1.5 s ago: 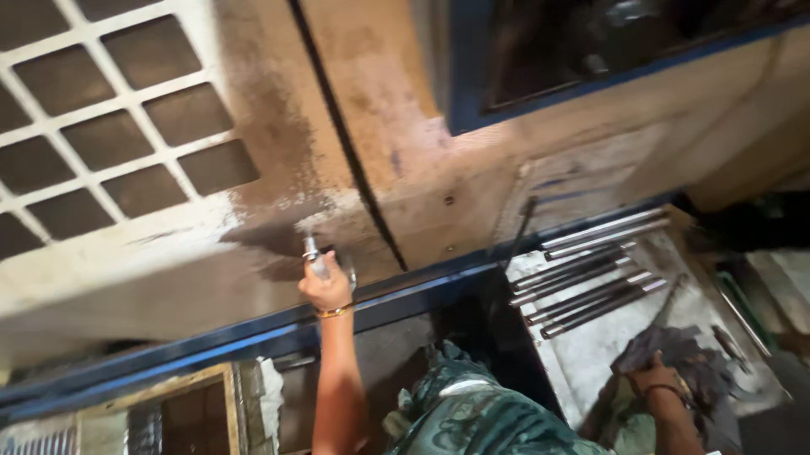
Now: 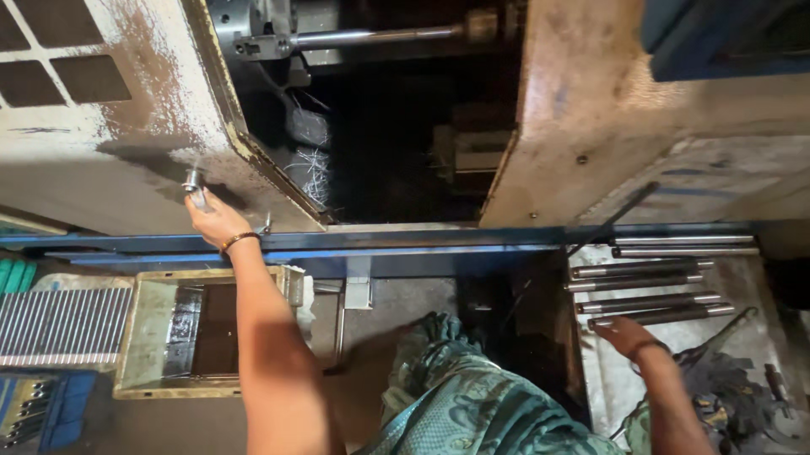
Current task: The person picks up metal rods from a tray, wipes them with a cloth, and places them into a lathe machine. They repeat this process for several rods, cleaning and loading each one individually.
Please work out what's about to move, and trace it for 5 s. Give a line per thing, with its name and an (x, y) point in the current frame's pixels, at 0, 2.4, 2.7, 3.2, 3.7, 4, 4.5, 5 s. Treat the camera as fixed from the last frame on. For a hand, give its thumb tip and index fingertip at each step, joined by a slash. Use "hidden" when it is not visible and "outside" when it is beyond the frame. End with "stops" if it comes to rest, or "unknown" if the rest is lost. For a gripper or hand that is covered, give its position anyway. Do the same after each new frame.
sliding lathe door with window grid: (120, 107) (109, 111) (104, 112) (107, 126) (103, 125) (106, 115) (115, 130) (102, 132)
shiny machined steel rod: (377, 37) hidden (390, 37) (391, 35) (393, 37) (399, 40) (405, 60) (410, 107)
left hand: (206, 189)/(194, 193) (189, 197)/(184, 202) (191, 199)/(182, 206) (198, 212)/(178, 220) (193, 212)/(181, 214) (193, 204)/(185, 203) (198, 213)/(191, 215) (195, 215)/(187, 221)

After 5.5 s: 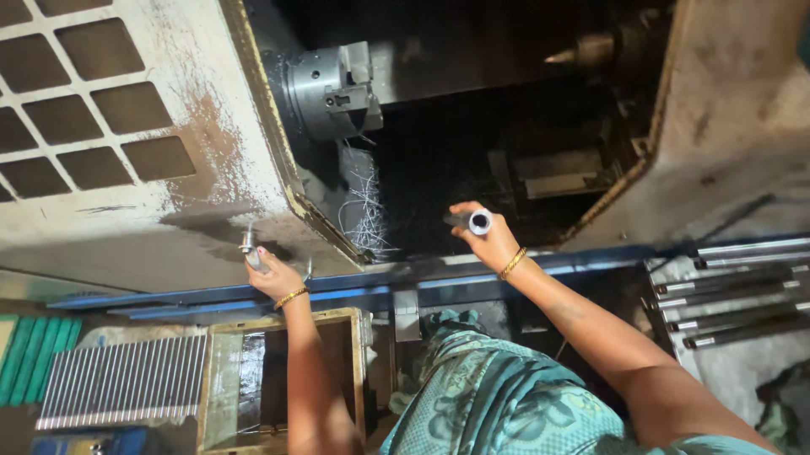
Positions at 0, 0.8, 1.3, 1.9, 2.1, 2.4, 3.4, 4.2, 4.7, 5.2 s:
sliding lathe door with window grid: (184, 174) (245, 152) (336, 234) (336, 234) (336, 234) (336, 234) (336, 234) (336, 234) (166, 177) (131, 148)
shiny machined steel rod: (468, 221) (511, 314) (691, 324) (748, 383) (735, 389) (731, 394) (761, 388) (761, 388) (761, 388) hidden
dark steel rod with bright ends: (749, 330) (749, 330) (749, 330) (749, 330) (749, 330) (749, 330) (764, 369) (562, 319) (502, 184) (447, 77)
left hand: (261, 248)/(260, 250) (277, 220)/(277, 230) unknown
right hand: (457, 232)/(455, 211) (538, 328)/(532, 306) (708, 338)/(730, 329) (777, 371)/(784, 381) (766, 375)/(773, 393) (772, 368)/(790, 381) (751, 347)/(737, 352) (553, 333)/(553, 315) (475, 194)/(482, 181) (428, 82)/(438, 69)

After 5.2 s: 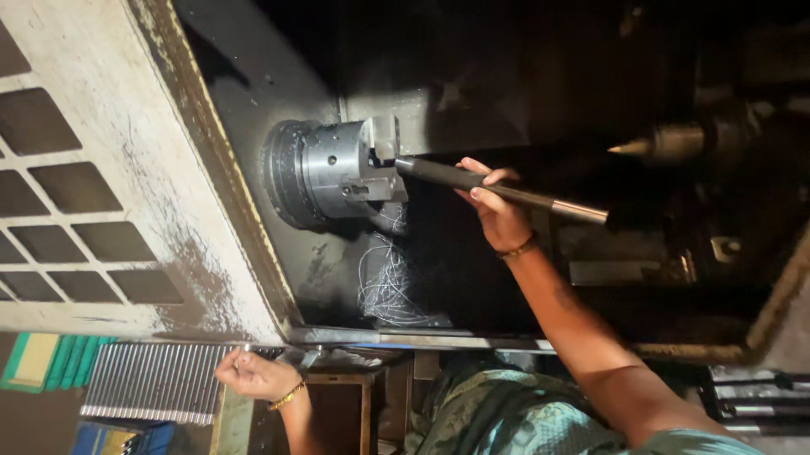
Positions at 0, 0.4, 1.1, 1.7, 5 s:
sliding lathe door with window grid: (146, 265) (143, 262) (135, 287) (139, 282) (200, 309)
dark steel rod with bright ends: (501, 191) (498, 163) (508, 162) (509, 163) hidden
left hand: (243, 357)/(241, 354) (251, 365)/(252, 368) (251, 392)/(256, 388) (254, 380)/(257, 379) (185, 314)/(200, 314)
right hand: (478, 195)/(491, 183) (485, 176)/(490, 164) (498, 174)/(504, 162) (493, 169)/(500, 158) unknown

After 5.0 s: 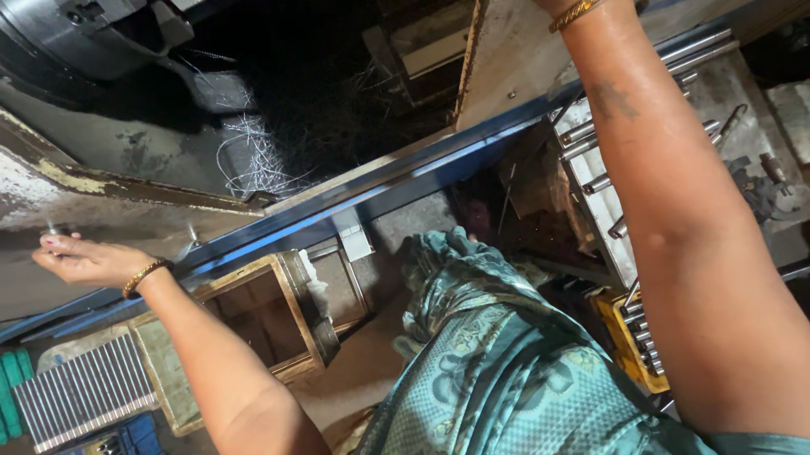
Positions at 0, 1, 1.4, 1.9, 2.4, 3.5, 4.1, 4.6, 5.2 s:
sliding lathe door with window grid: (57, 227) (14, 193) outside outside outside (163, 81) (177, 49) (178, 12) (178, 12)
shiny machined steel rod: (658, 193) (658, 193) (658, 193) (658, 193) (658, 193) (658, 193) (691, 181) (693, 184) (716, 154)
left hand: (44, 242)/(71, 244) (58, 222)/(79, 223) (34, 201)/(61, 207) (60, 187)/(83, 196) (115, 161)/(133, 171) (292, 90)/(293, 100) (336, 86)/(333, 97) (364, 142)/(340, 138) (563, 225)/(542, 221)

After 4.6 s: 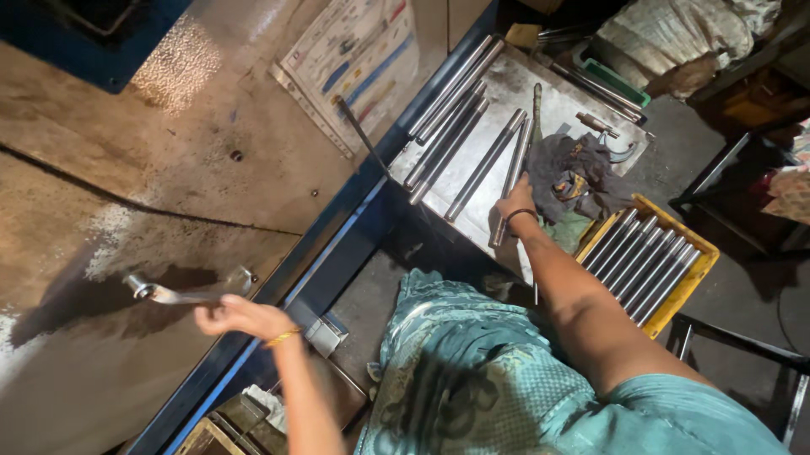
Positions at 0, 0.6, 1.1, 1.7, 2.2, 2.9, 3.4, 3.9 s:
shiny machined steel rod: (511, 183) (473, 175) (431, 209) (337, 285) (284, 426) outside outside outside
grey cloth rag: (573, 174) (573, 174) (570, 169) (599, 122) (300, 365) (262, 412) (357, 340) outside
left hand: (225, 297)/(205, 304) (460, 247)/(447, 248) (428, 270)/(425, 270) (378, 302)/(375, 303) (375, 360)/(375, 357) (339, 442)/(342, 442) outside (274, 436)/(296, 406)
right hand: (498, 199)/(530, 166) (461, 228)/(457, 203) (522, 185)/(546, 159) (601, 137)/(621, 121) (381, 347)/(333, 344) (322, 363)/(305, 369) (391, 313)/(376, 300) (272, 362)/(264, 346)

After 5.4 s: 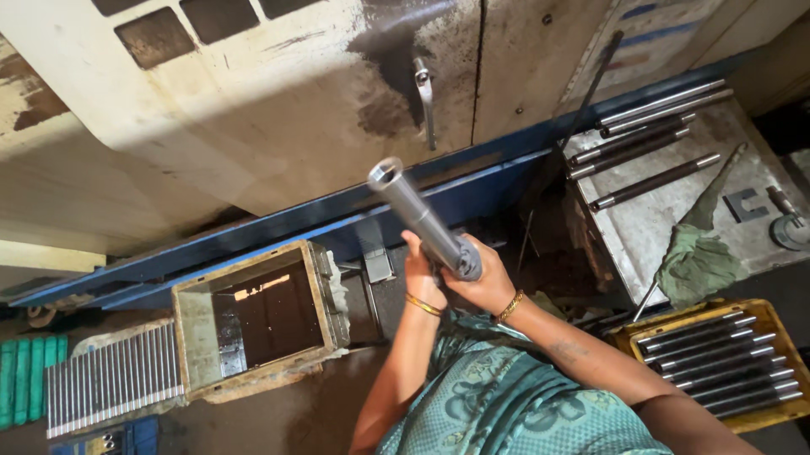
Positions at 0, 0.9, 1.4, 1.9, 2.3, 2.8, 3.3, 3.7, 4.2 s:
shiny machined steel rod: (428, 222) (397, 272) (433, 250) (470, 262) (465, 242) (449, 215) (458, 233) (457, 236) (463, 245)
grey cloth rag: (462, 259) (502, 316) (499, 231) (487, 245) (531, 217) (536, 248) (658, 198) (763, 174) (781, 165)
thin cleaning stick with green cloth: (695, 257) (695, 257) (695, 257) (695, 257) (695, 257) (695, 257) (695, 257) (695, 257) (670, 254)
left hand: (412, 233)/(437, 238) (360, 243)/(379, 262) (451, 250)/(440, 255) (486, 277)/(484, 271) (479, 259)/(469, 254) (458, 197)/(450, 210) (428, 206)/(433, 220) (428, 210)/(437, 221) (436, 223)/(442, 230)
right hand: (445, 274)/(447, 248) (494, 321)/(475, 305) (500, 259)/(490, 246) (469, 243)/(485, 215) (520, 218)/(518, 208) (514, 280)/(517, 250) (610, 216)/(639, 219) (710, 209)/(747, 210) (646, 223)/(666, 224)

